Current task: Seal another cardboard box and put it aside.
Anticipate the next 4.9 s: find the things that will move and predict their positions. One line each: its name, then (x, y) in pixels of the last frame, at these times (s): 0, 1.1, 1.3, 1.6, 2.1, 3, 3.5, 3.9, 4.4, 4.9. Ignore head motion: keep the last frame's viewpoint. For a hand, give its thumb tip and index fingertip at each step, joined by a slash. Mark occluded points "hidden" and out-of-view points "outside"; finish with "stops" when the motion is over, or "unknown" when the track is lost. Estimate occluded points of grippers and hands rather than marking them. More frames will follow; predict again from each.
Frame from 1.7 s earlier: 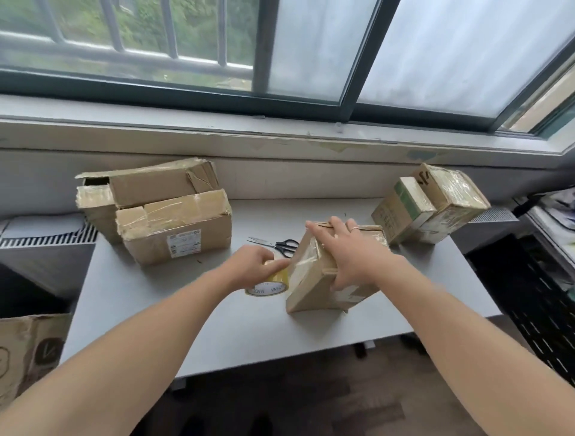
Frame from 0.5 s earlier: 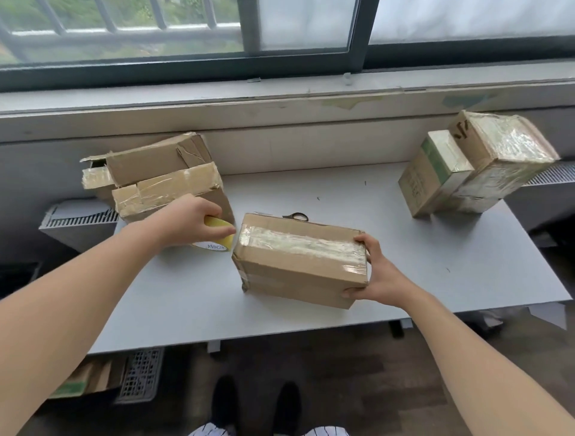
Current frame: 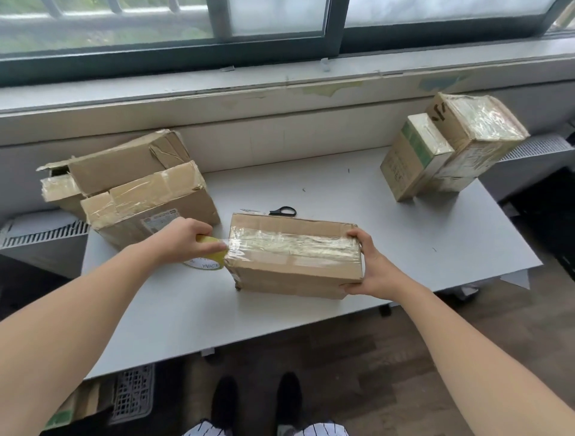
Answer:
taped brown cardboard box: (295, 256) (277, 254) (281, 252) (269, 251) (257, 251) (344, 247) (345, 244) (325, 252) (259, 257) (292, 266)
yellow packing tape roll: (207, 254) (203, 267) (204, 267) (181, 262) (142, 209) (280, 251) (279, 258) (256, 255) (164, 231) (234, 233)
left hand: (225, 246)/(198, 248) (225, 251)/(201, 259) (228, 252)/(201, 260) (199, 235)/(170, 252) (162, 179)/(131, 194) (299, 224)/(289, 249) (296, 231)/(277, 253) (274, 227)/(248, 247) (187, 206)/(150, 219) (258, 212)/(223, 216)
right hand: (344, 291)/(345, 234) (205, 284)/(233, 233) (223, 286)/(229, 218) (219, 278)/(212, 214) (261, 255)/(260, 193) (370, 258)/(377, 201) (277, 274)/(300, 209) (294, 271)/(267, 197) (295, 258)/(285, 211) (344, 280)/(343, 236)

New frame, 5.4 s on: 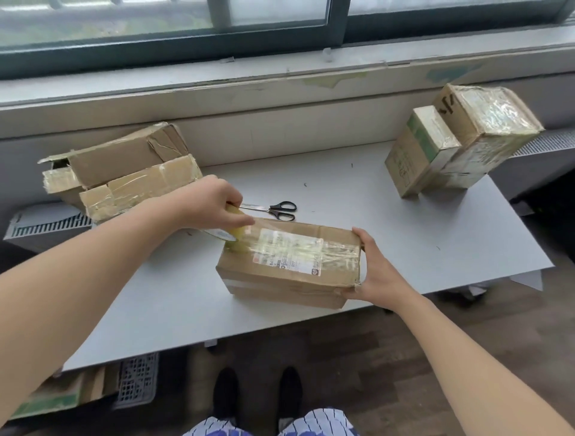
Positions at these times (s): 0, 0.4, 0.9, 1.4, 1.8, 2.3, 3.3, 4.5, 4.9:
taped brown cardboard box: (289, 264) (285, 261) (282, 258) (291, 245) (284, 247) (280, 244) (270, 237) (123, 261) (154, 262)
yellow packing tape roll: (225, 227) (195, 224) (211, 227) (211, 241) (213, 243) (214, 245) (205, 249) (58, 215) (45, 214)
left hand: (258, 219)/(219, 212) (229, 217)/(202, 213) (228, 221)/(210, 222) (233, 226)/(212, 235) (235, 224)/(216, 237) (235, 225)/(215, 237) (226, 226)/(208, 240) (96, 177)/(66, 198) (84, 184)/(44, 198)
right hand: (334, 296)/(351, 228) (329, 298)/(344, 231) (328, 299)/(344, 232) (345, 264)/(352, 216) (303, 263)/(344, 228) (210, 270)/(263, 227) (187, 263)/(229, 219) (164, 285)/(165, 181) (185, 281)/(197, 189)

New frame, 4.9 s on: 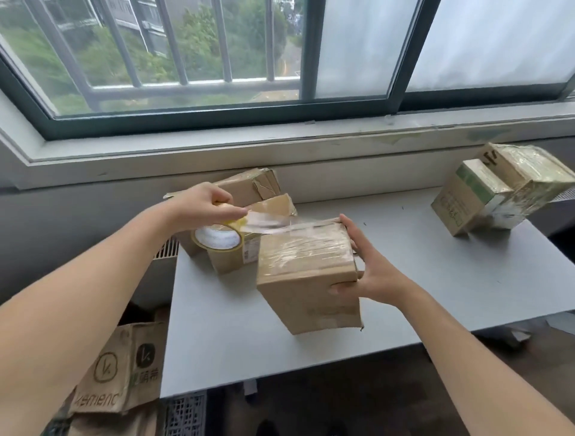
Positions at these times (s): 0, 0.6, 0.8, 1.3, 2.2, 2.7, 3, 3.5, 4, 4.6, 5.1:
taped brown cardboard box: (308, 275) (343, 278) (344, 277) (337, 284) (338, 270) (342, 236) (338, 220) (332, 209) stops
yellow packing tape roll: (219, 234) (273, 259) (281, 260) (279, 266) (275, 274) (318, 272) (329, 257) (324, 255) (322, 245) stops
black-handled scissors: (340, 238) (340, 238) (340, 238) (340, 238) (340, 238) (340, 238) (340, 238) (340, 238) (334, 220) (364, 228) (386, 257)
left hand: (250, 210)/(221, 221) (295, 239)/(273, 248) (298, 237)/(280, 252) (297, 245)/(282, 259) (289, 245)/(276, 263) (321, 248)/(310, 248) (331, 234)/(323, 232) (323, 237)/(316, 233) (320, 227)/(312, 227) (317, 222)/(312, 221) (321, 220)/(314, 221)
right hand: (327, 294)/(335, 216) (374, 299)/(373, 227) (375, 296)/(379, 224) (326, 305)/(327, 238) (331, 295)/(312, 243) (373, 253)/(342, 216) (374, 229)/(341, 193) (353, 195)/(345, 198) (342, 228)/(331, 224) (373, 237)/(368, 229) (394, 266)/(401, 260)

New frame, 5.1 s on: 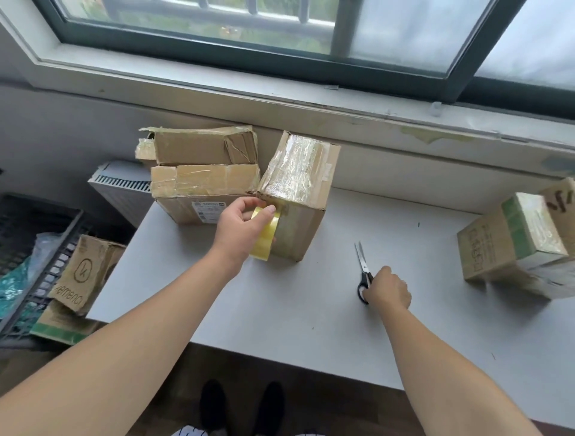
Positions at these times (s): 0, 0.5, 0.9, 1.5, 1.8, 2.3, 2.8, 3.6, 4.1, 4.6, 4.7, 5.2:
yellow packing tape roll: (264, 233) (263, 235) (259, 236) (258, 237) (255, 236) (251, 235) (252, 236) (251, 236) (249, 239) (238, 255) (234, 263) (237, 267)
black-handled scissors: (364, 273) (361, 271) (345, 226) (322, 218) (315, 214) (314, 214) (307, 213) (308, 209) (304, 210) (289, 215) (292, 242) (322, 280)
left hand: (272, 207)/(265, 205) (272, 209)/(266, 206) (274, 213)/(270, 208) (273, 213)/(271, 210) (266, 213)/(266, 211) (262, 207)/(262, 215) (266, 208)/(267, 212) (265, 209)/(266, 215) (266, 211)/(267, 216) (252, 226)/(256, 228) (251, 235)/(254, 239) (256, 241)/(259, 246)
right hand: (368, 286)/(380, 283) (365, 298)/(361, 302) (341, 240)/(352, 263) (305, 226)/(337, 237) (298, 224)/(332, 234) (299, 224)/(325, 232) (296, 222)/(323, 229) (289, 225)/(323, 224) (284, 224)/(321, 226) (277, 239)/(309, 234) (283, 266)/(311, 261) (344, 283)/(347, 290)

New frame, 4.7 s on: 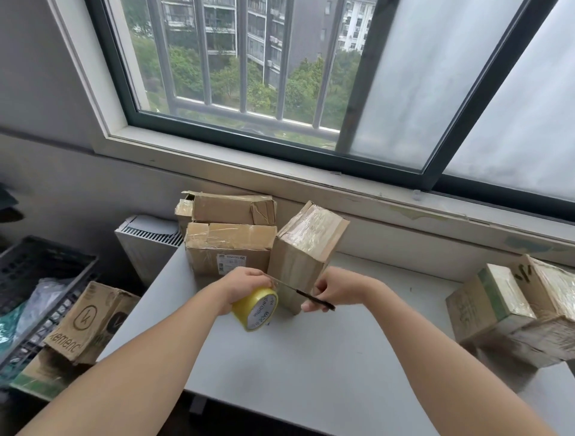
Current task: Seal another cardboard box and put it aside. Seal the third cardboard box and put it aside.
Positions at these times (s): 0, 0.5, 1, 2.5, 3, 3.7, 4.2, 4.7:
taped brown cardboard box: (305, 252) (305, 252) (301, 259) (392, 258) (472, 289) (466, 290) stops
yellow packing tape roll: (255, 308) (257, 312) (249, 286) (362, 264) (460, 295) (311, 225) (166, 203) (153, 238)
black-handled scissors: (304, 294) (325, 337) (320, 338) stops
left hand: (272, 284)/(274, 287) (275, 290)/(277, 294) (272, 266)/(272, 271) (388, 246)/(386, 251) (488, 281)/(484, 286) (328, 203)/(327, 206) (173, 178)/(179, 183) (167, 216)/(172, 221)
right hand: (301, 311)/(324, 308) (348, 338)/(351, 344) (279, 230)/(291, 214) (427, 239)/(435, 234) (514, 278)/(522, 273) (337, 195)/(337, 188) (245, 201)/(251, 183) (221, 260)/(223, 227)

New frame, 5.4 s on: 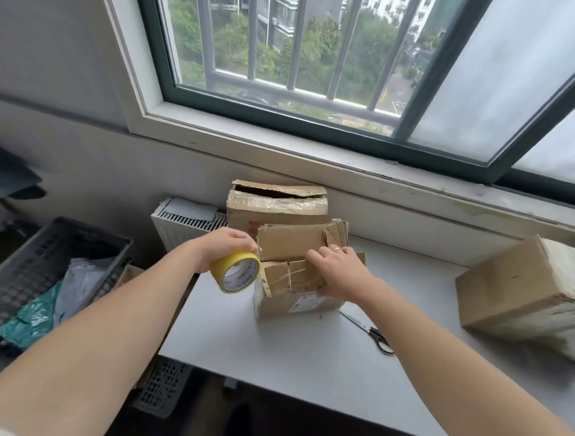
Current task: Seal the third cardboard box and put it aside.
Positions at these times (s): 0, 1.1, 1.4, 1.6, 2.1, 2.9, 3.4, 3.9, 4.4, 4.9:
yellow packing tape roll: (235, 270) (252, 278) (234, 260) (223, 263) (224, 297) (231, 285) (231, 288) (241, 277) (233, 293) (213, 288)
small cardboard box with white label: (301, 274) (318, 274) (297, 279) (294, 278) (295, 286) (299, 286) (300, 287) (298, 289) (303, 288) (296, 298)
left hand: (256, 249)/(258, 254) (280, 269)/(277, 275) (264, 256)/(261, 262) (254, 262)/(249, 267) (248, 298)/(243, 303) (252, 281)/(246, 285) (259, 289)/(253, 292) (274, 274)/(268, 280) (267, 295)/(262, 297) (245, 276)/(241, 282)
right hand: (320, 292)/(313, 259) (330, 277)/(330, 277) (307, 265)/(310, 261) (300, 268)/(309, 264) (347, 271)/(334, 273) (307, 304)/(322, 277) (320, 298)/(320, 278) (346, 293)/(344, 274) (334, 304)/(329, 275) (330, 272)/(326, 267)

